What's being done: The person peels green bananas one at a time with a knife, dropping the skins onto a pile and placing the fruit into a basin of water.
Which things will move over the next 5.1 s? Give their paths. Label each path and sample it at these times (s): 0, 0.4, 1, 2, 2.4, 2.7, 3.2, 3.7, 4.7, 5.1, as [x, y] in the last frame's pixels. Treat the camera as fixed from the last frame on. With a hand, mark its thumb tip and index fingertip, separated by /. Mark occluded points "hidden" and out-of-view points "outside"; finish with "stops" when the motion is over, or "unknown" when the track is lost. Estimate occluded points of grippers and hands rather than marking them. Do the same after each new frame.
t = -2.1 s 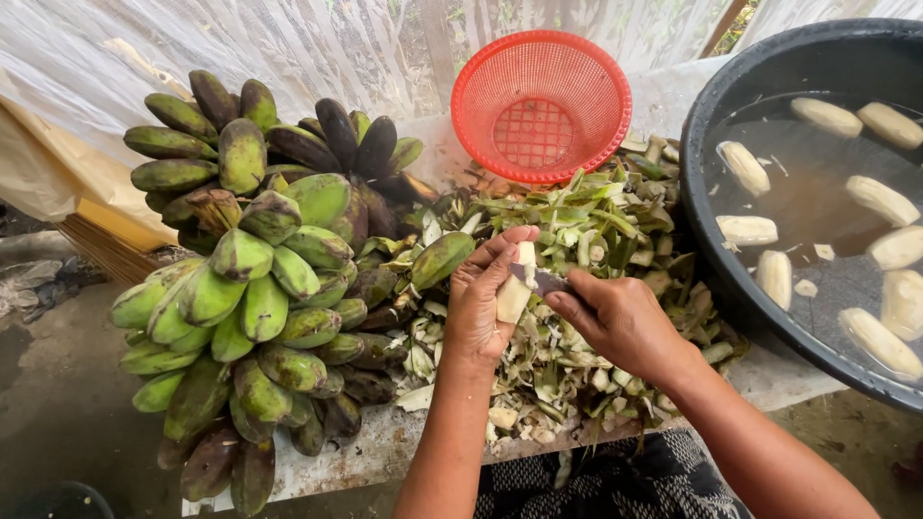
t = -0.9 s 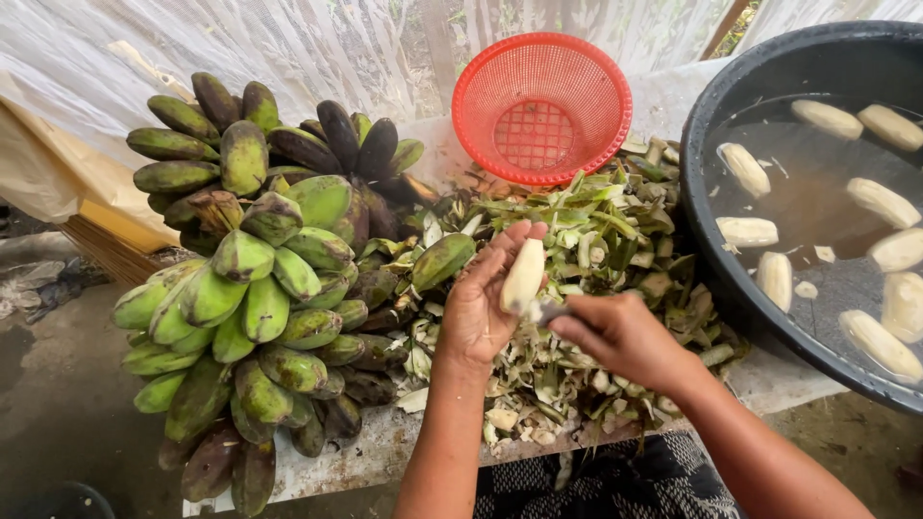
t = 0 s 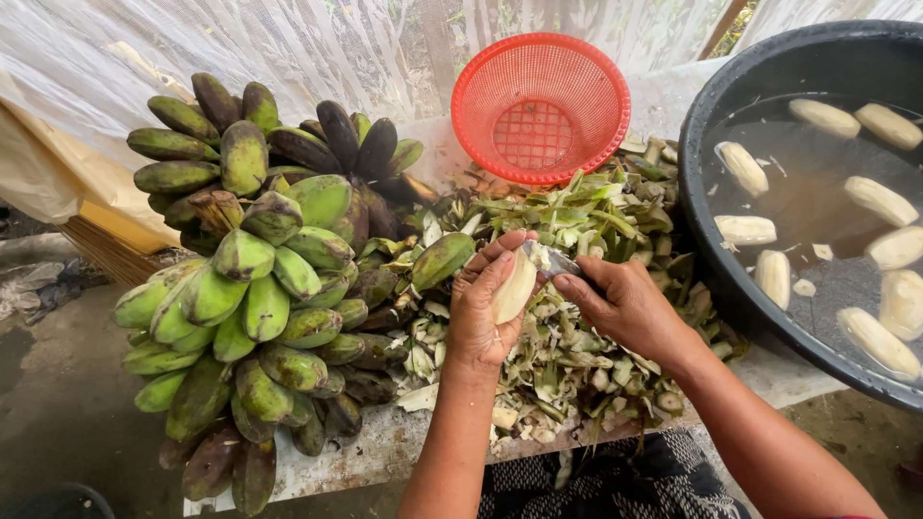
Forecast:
metal knife: [564, 265] [543, 315] [530, 327] [552, 260] [520, 319] [551, 257] [553, 257] [550, 273] [534, 302] [521, 326]
left hand: [507, 257]/[514, 237] [472, 242]/[504, 224] [461, 241]/[485, 208] [478, 249]/[504, 232] [468, 240]/[510, 227] [470, 242]/[515, 232] [445, 246]/[520, 232] [492, 264]/[516, 229] [452, 242]/[509, 237] [457, 242]/[507, 237]
right hand: [557, 279]/[579, 300] [542, 326]/[559, 330] [526, 337]/[550, 338] [552, 275]/[573, 286] [523, 329]/[546, 328] [548, 275]/[566, 277] [551, 274]/[570, 283] [548, 290]/[560, 301] [533, 313]/[561, 316] [525, 334]/[553, 333]

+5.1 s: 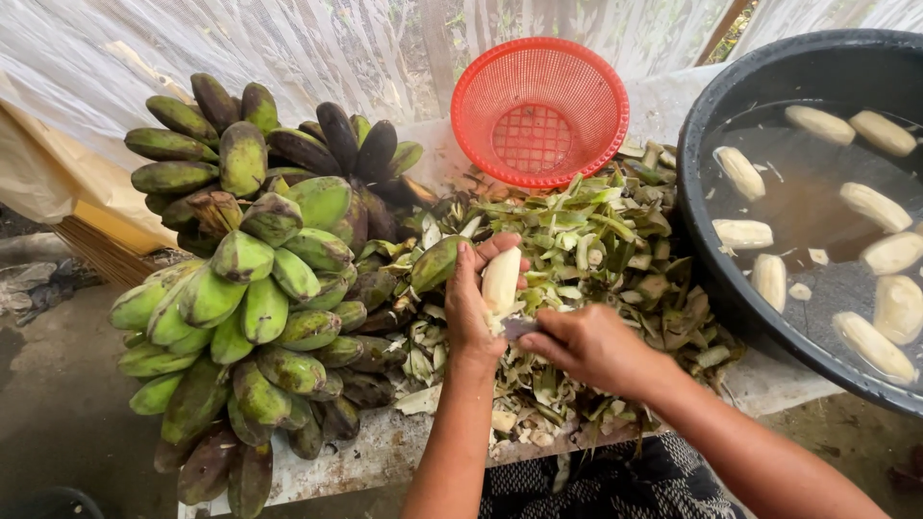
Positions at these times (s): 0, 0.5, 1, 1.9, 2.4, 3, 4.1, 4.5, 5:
peeled banana: [500, 283] [502, 277] [505, 277] [507, 279] [512, 257] [509, 273] [516, 285] [507, 286] [507, 282]
metal knife: [522, 330] [537, 285] [553, 280] [540, 307] [548, 291] [570, 261] [577, 290] [578, 274] [549, 272]
left hand: [457, 245]/[508, 241] [484, 249]/[513, 227] [488, 255]/[502, 225] [496, 254]/[494, 226] [495, 246]/[507, 214] [481, 250]/[507, 227] [510, 273]/[482, 223] [475, 255]/[478, 223] [480, 257]/[480, 231]
right hand: [526, 338]/[553, 337] [532, 300]/[549, 308] [550, 293]/[568, 305] [533, 322]/[565, 325] [551, 302]/[573, 308] [566, 279]/[572, 287] [558, 273]/[568, 303] [565, 271]/[569, 293] [548, 292]/[571, 298]

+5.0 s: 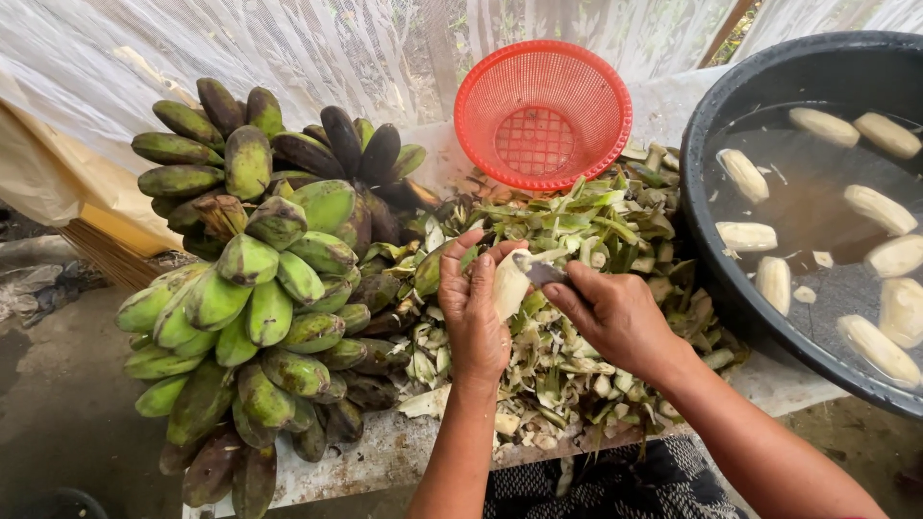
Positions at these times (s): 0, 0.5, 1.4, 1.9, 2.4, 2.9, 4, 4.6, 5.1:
peeled banana: [509, 284] [503, 285] [505, 289] [501, 288] [515, 288] [509, 284] [485, 283] [521, 294] [514, 297]
metal knife: [551, 274] [545, 277] [548, 280] [534, 304] [544, 272] [556, 258] [535, 314] [560, 299] [554, 292]
left hand: [482, 259]/[482, 233] [448, 260]/[462, 222] [481, 268]/[502, 254] [477, 269]/[496, 255] [495, 268]/[508, 254] [495, 275]/[479, 229] [468, 287]/[434, 221] [497, 276]/[500, 249] [483, 293]/[511, 252]
right hand: [550, 294]/[573, 300] [546, 292]/[565, 293] [544, 297]/[569, 304] [537, 317]/[555, 316] [545, 290]/[554, 301] [556, 271]/[566, 285] [546, 330]/[559, 338] [559, 322]/[549, 315] [560, 308]/[578, 314]

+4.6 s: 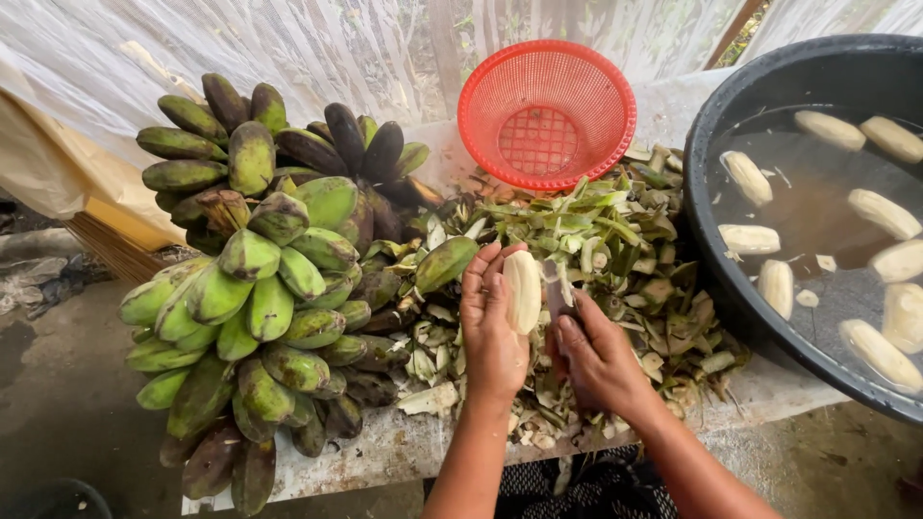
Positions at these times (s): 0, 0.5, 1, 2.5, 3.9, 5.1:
peeled banana: [521, 293] [520, 298] [514, 301] [506, 300] [834, 285] [834, 285]
single green banana: [446, 262] [446, 262] [446, 262] [446, 262] [532, 275] [480, 265]
metal knife: [560, 298] [554, 291] [519, 339] [553, 303] [551, 300] hidden
left hand: [497, 274]/[500, 247] [483, 292]/[511, 251] [455, 277]/[472, 232] [421, 284]/[466, 235] [547, 317]/[535, 245] [472, 279]/[470, 257]
right hand: [559, 321]/[549, 314] [559, 307]/[578, 314] [534, 342]/[557, 347] [556, 320]/[553, 321] [556, 324]/[554, 250] [594, 299]/[617, 227]

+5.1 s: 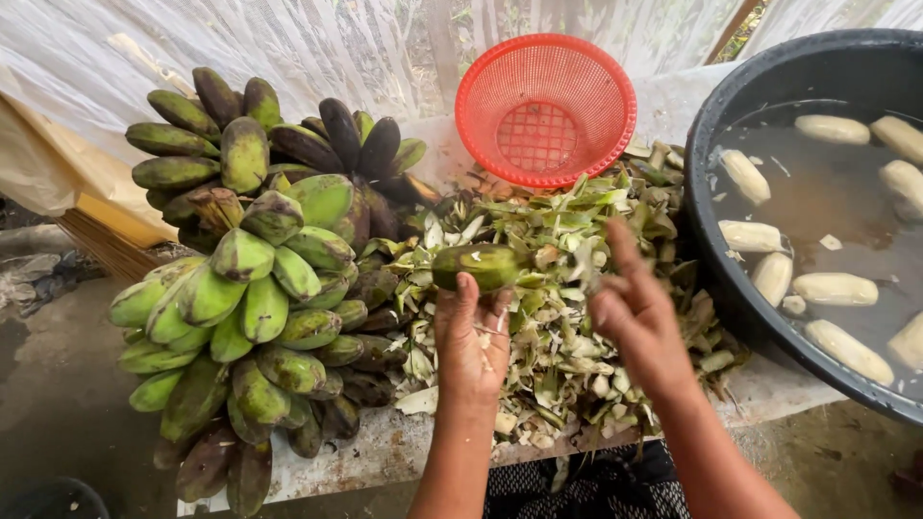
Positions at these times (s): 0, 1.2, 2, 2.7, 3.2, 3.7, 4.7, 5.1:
single green banana: [477, 267] [513, 290] [482, 293] [491, 304] [462, 311] [435, 312] [500, 276] [498, 282]
metal knife: hidden [530, 300] [651, 299] [616, 323] [615, 252] [593, 273] [536, 327] [537, 311]
left hand: [469, 281]/[467, 257] [502, 289]/[521, 278] [465, 296]/[477, 272] [469, 299]/[491, 270] [442, 310]/[461, 281] [413, 316]/[430, 282] [480, 271]/[490, 249] [482, 278]/[486, 245]
right hand: [593, 301]/[617, 228] [555, 324]/[547, 295] [655, 245]/[575, 248] [623, 260]/[550, 265] [621, 263]/[616, 237] [467, 333]/[459, 319] [539, 351]/[530, 280] [542, 337]/[530, 292]

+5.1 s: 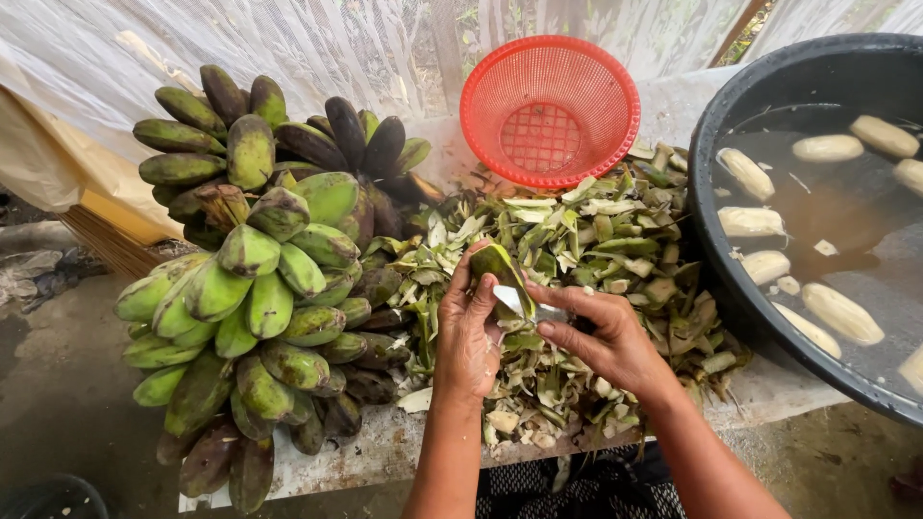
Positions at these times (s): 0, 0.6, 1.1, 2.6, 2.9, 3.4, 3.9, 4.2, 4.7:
metal knife: [541, 311] [545, 317] [514, 296] [536, 314] [537, 326] [551, 327] [549, 312] [553, 323] [593, 322]
left hand: [486, 278]/[490, 245] [480, 284]/[493, 246] [486, 292]/[486, 251] [482, 288]/[485, 251] [480, 293]/[478, 245] [499, 301]/[481, 251] [509, 310]/[488, 255] [528, 312]/[498, 261] [507, 320]/[482, 279]
right hand: [545, 337]/[533, 292] [547, 341]/[529, 265] [536, 326]/[525, 280] [550, 337]/[533, 297] [550, 354]/[542, 280] [544, 326]/[536, 283] [554, 332]/[546, 273] [554, 326]/[534, 286] [578, 268]/[550, 263]

